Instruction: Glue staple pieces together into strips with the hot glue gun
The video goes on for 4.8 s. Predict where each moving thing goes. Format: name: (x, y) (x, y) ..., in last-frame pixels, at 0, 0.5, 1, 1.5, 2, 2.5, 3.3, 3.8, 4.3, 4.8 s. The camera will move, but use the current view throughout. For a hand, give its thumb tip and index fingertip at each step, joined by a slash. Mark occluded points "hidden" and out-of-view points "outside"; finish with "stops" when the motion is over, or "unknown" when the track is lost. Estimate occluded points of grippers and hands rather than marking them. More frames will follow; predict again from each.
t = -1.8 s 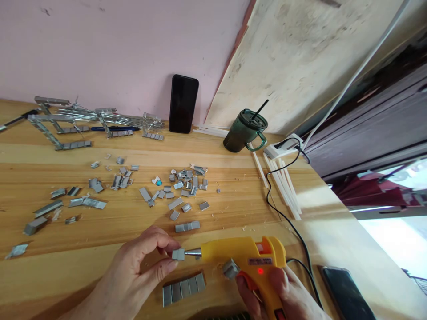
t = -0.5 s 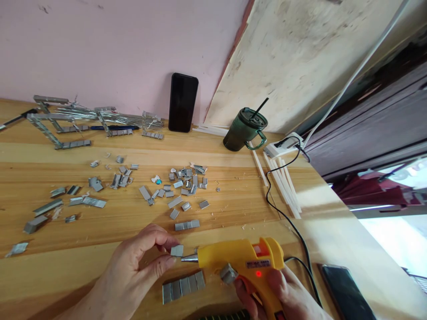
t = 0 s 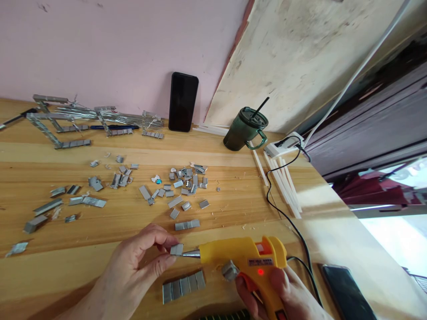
right hand: (277, 275)/(245, 298) (277, 275)/(241, 296) (276, 277)/(240, 293) (281, 281)/(246, 299) (276, 272)/(238, 286) (277, 274)/(243, 290) (275, 271)/(247, 300) (276, 274)/(244, 303) (279, 280)/(245, 304) (279, 280)/(242, 298)

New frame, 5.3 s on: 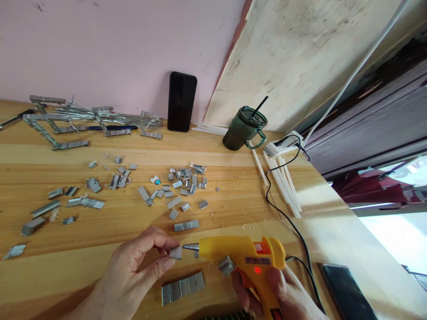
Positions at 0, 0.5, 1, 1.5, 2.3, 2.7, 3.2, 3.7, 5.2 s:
yellow hot glue gun: (244, 258) (255, 255) (245, 229) (241, 231) stops
silver staple piece: (175, 252) (172, 243) (165, 236) (165, 238) (168, 238) (170, 243) (173, 247) (173, 246) (171, 243)
small silver staple piece: hidden (196, 253) (196, 253) (196, 253) (196, 253) (196, 253) (192, 242) (188, 233) (179, 242)
left hand: (174, 253)/(176, 251) (168, 246)/(169, 242) (160, 238)/(164, 236) (158, 240)/(164, 239) (161, 237)/(166, 241) (164, 241)/(170, 243) (167, 245)/(170, 248) (165, 245)/(173, 246) (164, 242)/(163, 248)
right hand: (275, 274)/(240, 294) (258, 272)/(237, 250) (261, 239)/(250, 224) (232, 220)/(225, 223) (197, 204)/(193, 207) (203, 259)/(199, 255) (195, 248)/(193, 254) (192, 233)/(191, 234) (186, 243)/(185, 245)

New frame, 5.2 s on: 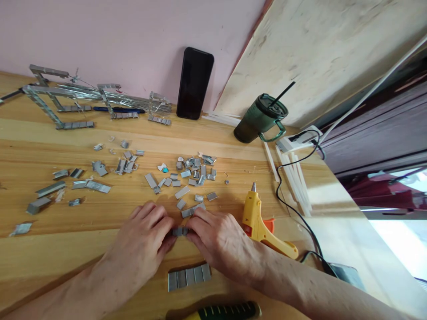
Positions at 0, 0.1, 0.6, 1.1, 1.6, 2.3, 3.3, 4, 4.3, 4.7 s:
left hand: (170, 231)/(169, 236) (170, 231)/(169, 236) (170, 231)/(169, 236) (170, 231)/(171, 235) (171, 229)/(171, 234) (170, 230)/(173, 233) (171, 229)/(175, 234) (172, 234)/(180, 226) (175, 234)/(180, 224) (179, 235)/(171, 232)
right hand: (193, 233)/(191, 235) (192, 234)/(191, 235) (190, 234)/(190, 237) (188, 234)/(189, 237) (186, 234)/(187, 237) (187, 234)/(187, 235) (189, 233)/(190, 238) (216, 228)/(210, 231) (230, 236)/(223, 239) (239, 233)/(235, 238)

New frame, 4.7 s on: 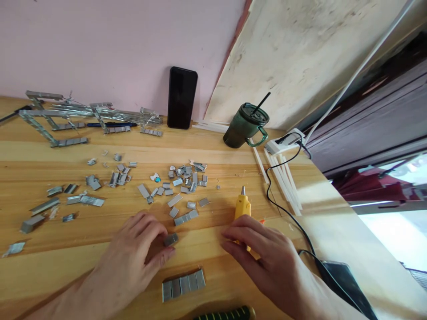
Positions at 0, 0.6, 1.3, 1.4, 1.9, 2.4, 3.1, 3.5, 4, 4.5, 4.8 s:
silver staple piece: hidden hidden hidden hidden hidden hidden hidden (194, 189) (198, 245) (199, 236) (198, 239)
left hand: (172, 244)/(165, 241) (151, 229)/(151, 239) (152, 233)/(153, 234) (153, 231)/(155, 229) (155, 229)/(158, 228) (155, 229)/(158, 231) (158, 229)/(159, 235) (157, 228)/(160, 233) (157, 229)/(159, 234) (159, 228)/(159, 235) (172, 245)/(169, 234)
right hand: (227, 237)/(223, 242) (233, 207)/(234, 220) (210, 179)/(206, 182) (207, 184)/(202, 183) (215, 184)/(216, 184) (209, 177)/(206, 178) (196, 183)/(189, 184) (197, 188)/(191, 185) (202, 245)/(189, 255) (211, 233)/(205, 234) (203, 232)/(203, 240)

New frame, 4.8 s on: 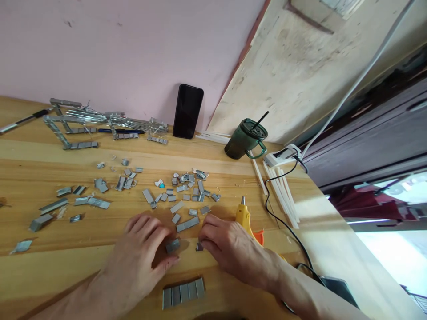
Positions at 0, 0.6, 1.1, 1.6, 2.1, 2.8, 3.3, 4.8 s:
silver staple piece: (199, 246) (196, 258) (201, 259) (192, 249) (187, 246) (186, 247) (186, 247) (184, 274)
left hand: (173, 251)/(171, 239) (169, 249)/(177, 241) (169, 247)/(178, 242) (168, 249)/(167, 252) (169, 252)/(169, 251) (170, 248)/(168, 253) (170, 248)/(169, 250) (171, 271)/(190, 271)
right hand: (204, 240)/(204, 248) (200, 263)/(195, 261) (203, 266)/(199, 259) (195, 249)/(191, 254) (192, 248)/(191, 252) (191, 250)/(192, 254) (193, 249)/(192, 254) (185, 282)/(183, 283)

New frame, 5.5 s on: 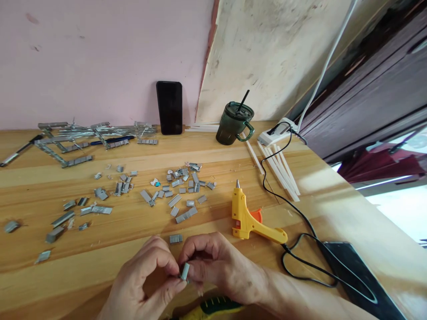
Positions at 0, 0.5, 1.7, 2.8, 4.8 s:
silver staple piece: (185, 271) (183, 270) (177, 267) (181, 278) (200, 300)
left hand: (180, 271)/(174, 279) (184, 273)/(173, 276) (176, 261)/(177, 271) (178, 277)/(178, 286) (188, 316)/(172, 318)
right hand: (180, 275)/(182, 274) (179, 277)/(182, 275) (186, 268)/(183, 273) (193, 275)/(185, 288) outside

